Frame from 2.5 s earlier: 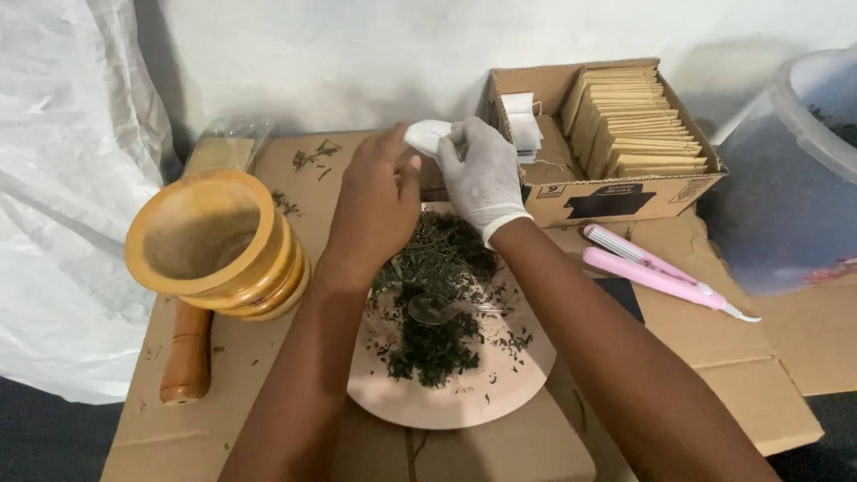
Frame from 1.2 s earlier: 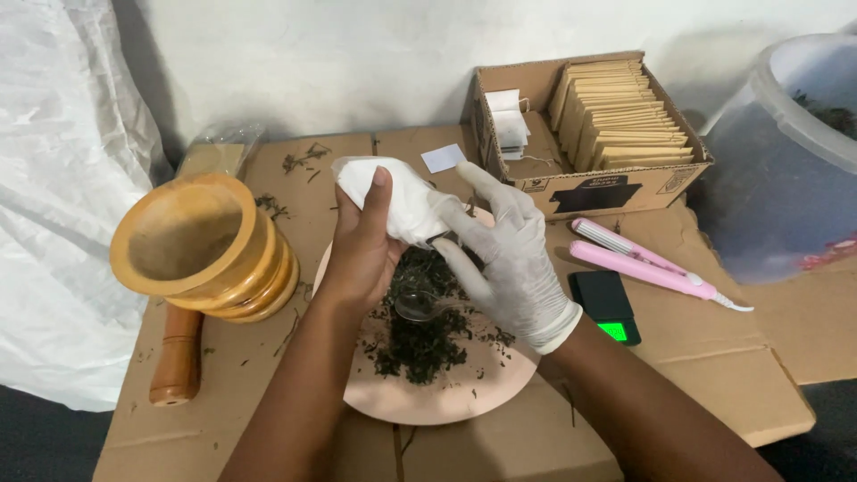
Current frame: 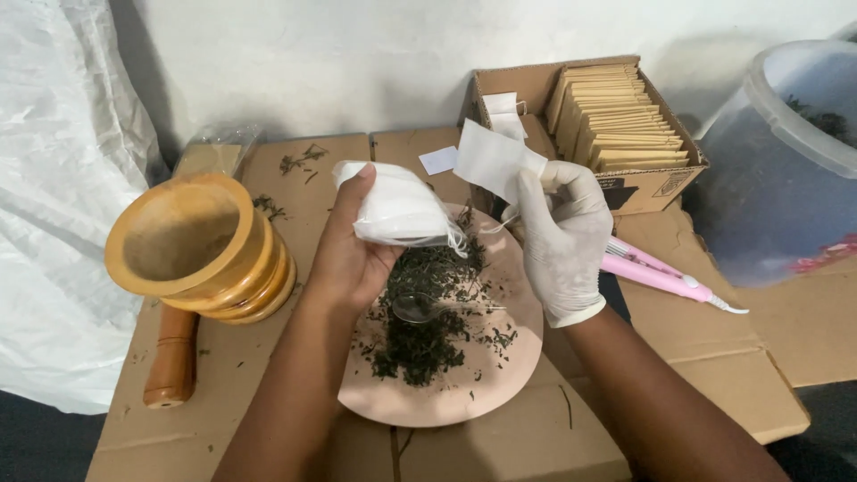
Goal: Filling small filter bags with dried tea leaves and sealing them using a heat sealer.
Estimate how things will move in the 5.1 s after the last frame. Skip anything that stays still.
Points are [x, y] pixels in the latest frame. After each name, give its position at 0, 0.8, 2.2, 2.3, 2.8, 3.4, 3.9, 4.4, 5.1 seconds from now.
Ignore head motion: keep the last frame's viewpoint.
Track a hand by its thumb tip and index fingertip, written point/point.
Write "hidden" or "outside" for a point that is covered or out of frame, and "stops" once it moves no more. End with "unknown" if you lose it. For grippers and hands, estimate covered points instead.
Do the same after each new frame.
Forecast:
plastic pack of white filter bags: [398, 208] [413, 228] [401, 140] [402, 138] [397, 158] stops
white drawstring filter bag: [495, 162] [458, 175] [356, 164] [357, 163] [420, 180] [360, 215] [354, 263] [390, 287] [367, 275]
clear plastic spoon: [434, 309] [434, 309] [434, 309] [434, 309] [434, 309] [437, 308] [432, 302] [428, 311] [430, 290]
left hand: [368, 166]/[384, 171] [383, 194]/[421, 192] [371, 190]/[360, 164] [368, 190]/[358, 162] [386, 220]/[395, 167] [370, 232]/[370, 227] [370, 267]/[352, 273] [379, 284]/[385, 288] [361, 280]/[362, 278]
right hand: [523, 174]/[530, 178] [466, 211]/[483, 165] [399, 157]/[400, 140] [400, 165]/[402, 149] [452, 205]/[434, 157] [460, 314]/[465, 290] [457, 306]/[461, 282] [443, 287]/[437, 276] [461, 290]/[464, 282]

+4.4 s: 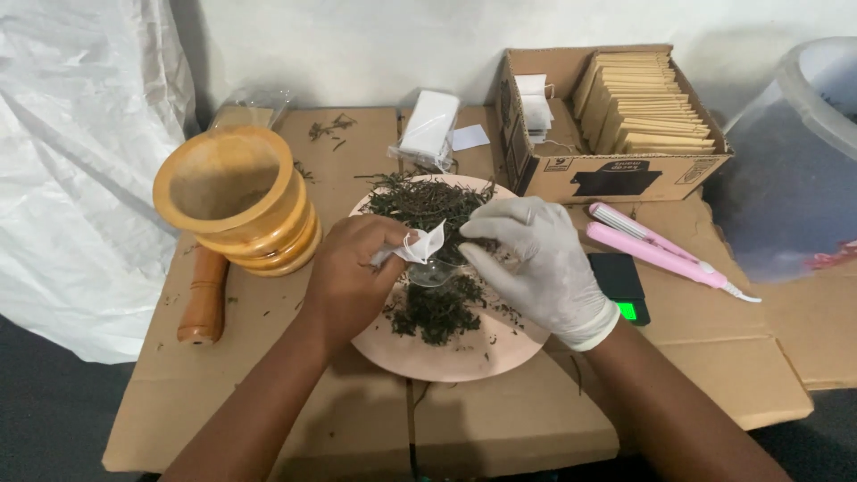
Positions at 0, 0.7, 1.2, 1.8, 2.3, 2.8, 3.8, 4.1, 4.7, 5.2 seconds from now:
white drawstring filter bag: [416, 246] [394, 235] [393, 235] [400, 240] [417, 234] [407, 258] [396, 254] [394, 253] [386, 248] [382, 244]
clear plastic spoon: [454, 268] [453, 254] [454, 235] [456, 232] [449, 234] [449, 250] [443, 243] [447, 239] [456, 230] [482, 299]
left hand: [406, 243]/[412, 246] [387, 240]/[388, 238] [377, 237]/[390, 232] [388, 238]/[395, 235] [416, 253]/[425, 234] [434, 292]/[423, 210] [413, 277]/[411, 218] [411, 280]/[407, 212] [402, 271]/[399, 215] [399, 268]/[392, 212]
right hand: [469, 248]/[464, 236] [482, 257]/[486, 250] [499, 232]/[493, 228] [501, 234]/[489, 227] [488, 237]/[478, 235] [477, 249]/[467, 254] [486, 243]/[471, 249] [494, 242]/[481, 244] [501, 237]/[488, 232] [508, 286]/[495, 283]

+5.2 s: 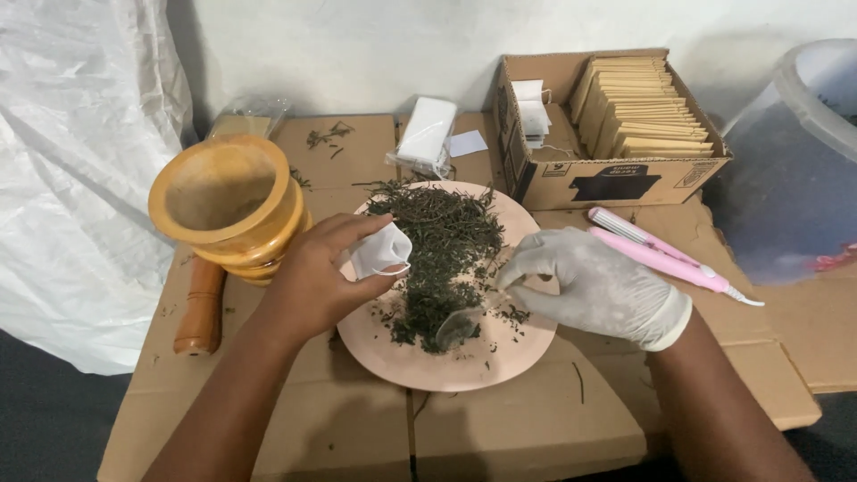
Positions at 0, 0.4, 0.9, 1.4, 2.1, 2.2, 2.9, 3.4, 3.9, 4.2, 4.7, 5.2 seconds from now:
white drawstring filter bag: [380, 252] [389, 261] [401, 273] [419, 274] [398, 275] [397, 271] [418, 287] [416, 270] [414, 266] [414, 267] [416, 277] [416, 279]
clear plastic spoon: [482, 307] [480, 270] [491, 252] [484, 260] [462, 294] [453, 307] [495, 263] [497, 255] [504, 254] [505, 247] [497, 255] [493, 264]
left hand: [398, 276]/[390, 219] [406, 288]/[399, 233] [416, 280]/[407, 246] [428, 263]/[421, 237] [407, 285]/[403, 247] [403, 283]/[398, 244] [429, 287]/[420, 256] [425, 288]/[421, 242] [429, 293]/[419, 237] [428, 295]/[418, 234] [436, 298]/[429, 236] [440, 298]/[432, 236]
right hand: [507, 293]/[495, 290] [511, 256]/[514, 229] [520, 250]/[523, 241] [507, 267]/[505, 251] [494, 300]/[491, 281] [483, 313]/[479, 293] [524, 244]/[521, 243] [526, 238]/[524, 235] [540, 230]/[539, 228] [555, 226]/[552, 223] [539, 241]/[538, 231] [524, 263]/[527, 249]

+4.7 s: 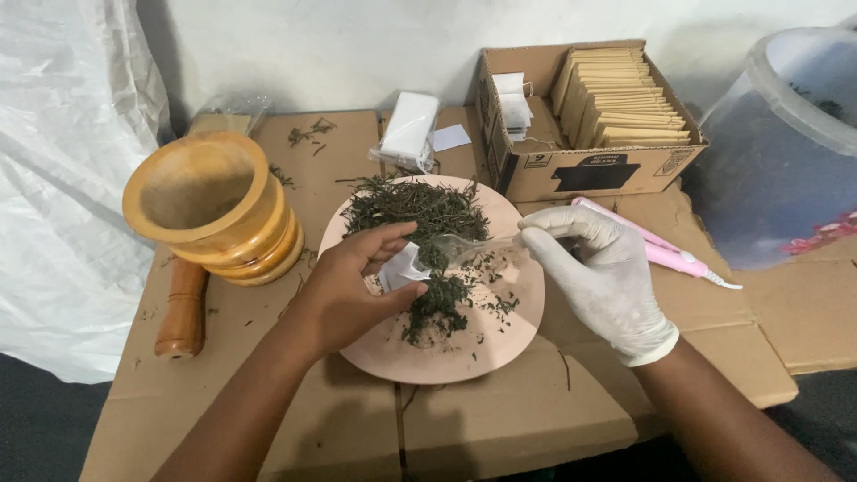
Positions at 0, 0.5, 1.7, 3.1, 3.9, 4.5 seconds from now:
left hand: [421, 290]/[413, 228] [424, 289]/[416, 228] [423, 288]/[415, 228] [413, 283]/[401, 225] [412, 287]/[406, 227] [403, 282]/[393, 216]
right hand: [522, 229]/[520, 219] [506, 251]/[509, 237] [507, 254]/[506, 243] [486, 244]/[484, 243] [486, 244]/[487, 243] [513, 223]/[511, 222]

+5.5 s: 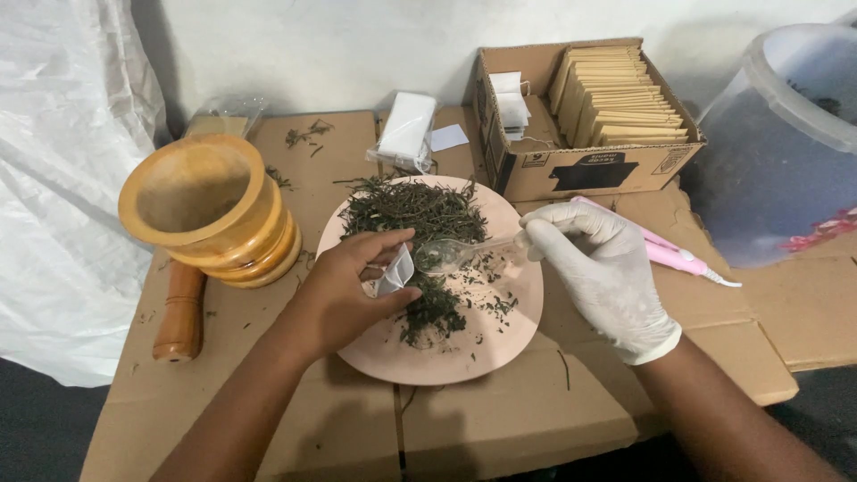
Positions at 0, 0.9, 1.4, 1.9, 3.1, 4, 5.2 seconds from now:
white drawstring filter bag: [395, 272] [397, 277] [397, 277] [396, 274] [376, 262] [370, 252] [397, 271]
clear plastic spoon: [478, 248] [464, 265] [464, 265] [465, 265] [461, 274] [484, 256] [467, 261]
left hand: [417, 295]/[410, 233] [414, 295]/[418, 231] [414, 295]/[418, 231] [418, 288]/[414, 225] [399, 271]/[387, 226] [399, 252]/[393, 245] [406, 265]/[408, 242]
right hand: [528, 218]/[525, 218] [496, 274]/[498, 261] [498, 275]/[494, 265] [498, 279]/[497, 270] [490, 255]/[487, 250] [506, 235]/[505, 235] [530, 238]/[526, 234]

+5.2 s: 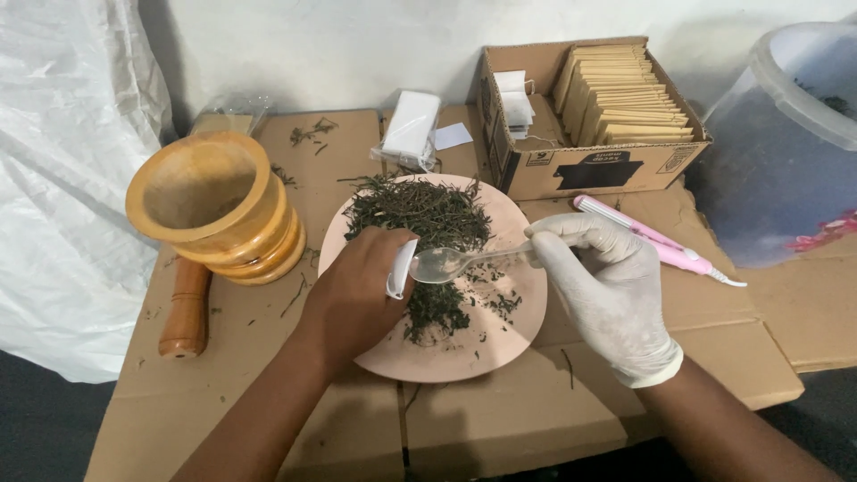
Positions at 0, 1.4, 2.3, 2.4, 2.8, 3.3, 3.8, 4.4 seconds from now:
white drawstring filter bag: [400, 269] [402, 270] [419, 269] [420, 270] [421, 270] [416, 262] [407, 261] [398, 258]
clear plastic spoon: [471, 258] [471, 261] [473, 258] [473, 259] [471, 259] [464, 255] [464, 250] [483, 238]
left hand: [410, 262]/[412, 240] [410, 267]/[413, 241] [433, 294]/[426, 230] [438, 298]/[427, 231] [434, 287]/[425, 232] [424, 276]/[414, 226] [414, 275]/[408, 221] [407, 267]/[404, 220]
right hand: [534, 236]/[530, 232] [532, 242]/[527, 244] [506, 251]/[505, 241] [504, 255]/[504, 241] [502, 255]/[501, 244] [496, 264]/[496, 245] [510, 256]/[503, 237] [529, 236]/[524, 220]

